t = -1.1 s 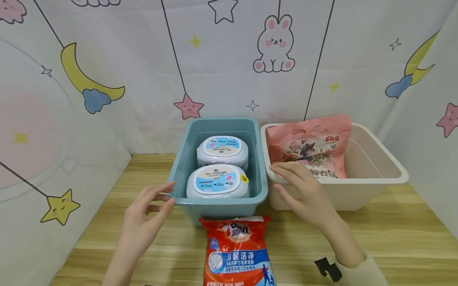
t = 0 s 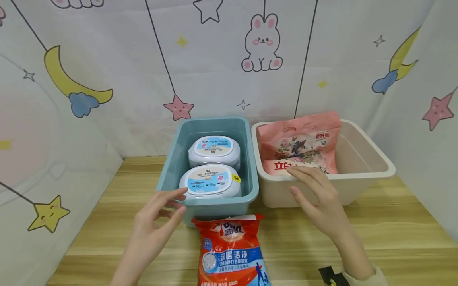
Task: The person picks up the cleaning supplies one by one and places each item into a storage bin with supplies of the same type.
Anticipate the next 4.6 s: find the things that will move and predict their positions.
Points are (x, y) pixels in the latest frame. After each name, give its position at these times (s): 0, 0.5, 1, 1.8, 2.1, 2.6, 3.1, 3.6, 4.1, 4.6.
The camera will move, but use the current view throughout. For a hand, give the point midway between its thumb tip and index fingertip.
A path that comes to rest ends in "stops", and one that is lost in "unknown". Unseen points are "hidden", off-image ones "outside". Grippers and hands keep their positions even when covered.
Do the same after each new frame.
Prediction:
left hand: (183, 198) (193, 205) (199, 210) (211, 219) (216, 222) (221, 231) (229, 242) (231, 252) (236, 263) (237, 268)
right hand: (285, 179) (296, 179) (303, 178) (319, 175) (327, 173) (337, 172) (345, 172) stops

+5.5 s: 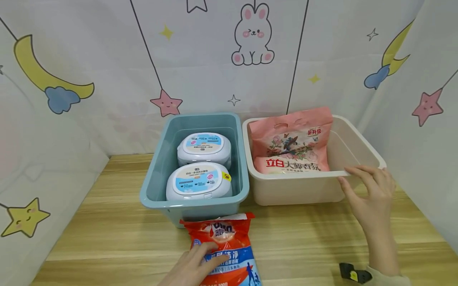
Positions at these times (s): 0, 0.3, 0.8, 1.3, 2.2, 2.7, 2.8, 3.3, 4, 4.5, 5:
left hand: (227, 277) (227, 274) (228, 275) (229, 276) (227, 279) (225, 279) (225, 280) (225, 277) (223, 268) (226, 268) (228, 268)

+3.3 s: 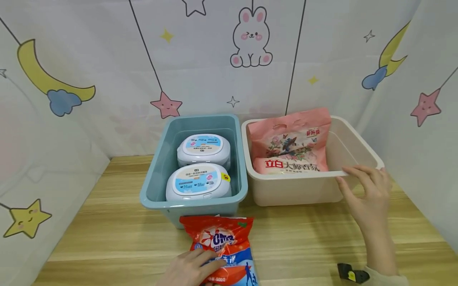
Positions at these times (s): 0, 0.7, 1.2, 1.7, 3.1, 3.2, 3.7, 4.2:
red and blue OMO detergent bag: (220, 254) (221, 253) (222, 252) (225, 254) (241, 259) (243, 259) (254, 257) (261, 255)
left hand: (224, 276) (222, 268) (225, 267) (227, 268) (242, 275) (244, 275) (254, 273) (260, 270)

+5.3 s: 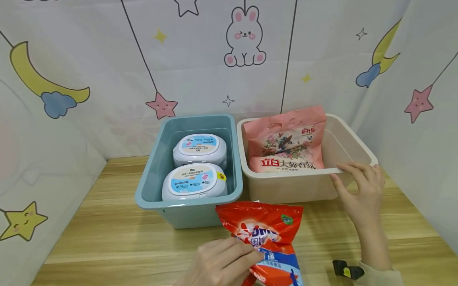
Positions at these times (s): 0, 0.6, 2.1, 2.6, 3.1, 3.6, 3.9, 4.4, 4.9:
red and blue OMO detergent bag: (263, 249) (266, 251) (282, 247) (282, 239) (283, 227) (284, 221) (284, 217) (285, 210) (286, 201)
left hand: (261, 266) (264, 270) (281, 270) (280, 261) (278, 245) (278, 235) (276, 231) (276, 221) (278, 210)

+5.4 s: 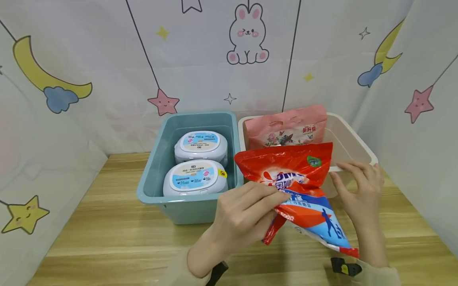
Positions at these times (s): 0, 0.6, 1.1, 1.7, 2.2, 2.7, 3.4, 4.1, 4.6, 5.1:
red and blue OMO detergent bag: (291, 191) (298, 184) (305, 174) (310, 164) (310, 154) (308, 148) (304, 144) (302, 143) (298, 142) (295, 145)
left hand: (282, 201) (289, 193) (295, 181) (300, 168) (302, 156) (302, 149) (302, 139) (303, 136) (298, 135) (297, 135)

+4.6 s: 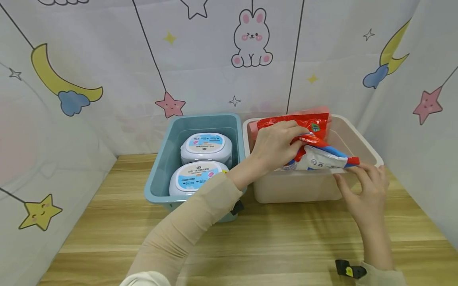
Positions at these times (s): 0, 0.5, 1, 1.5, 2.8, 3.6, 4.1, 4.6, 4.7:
red and blue OMO detergent bag: (301, 144) (298, 146) (295, 148) (294, 151) (290, 157) (288, 158) stops
left hand: (302, 137) (300, 136) (298, 138) (295, 141) (293, 149) (290, 153) (287, 155) (286, 158) (286, 159)

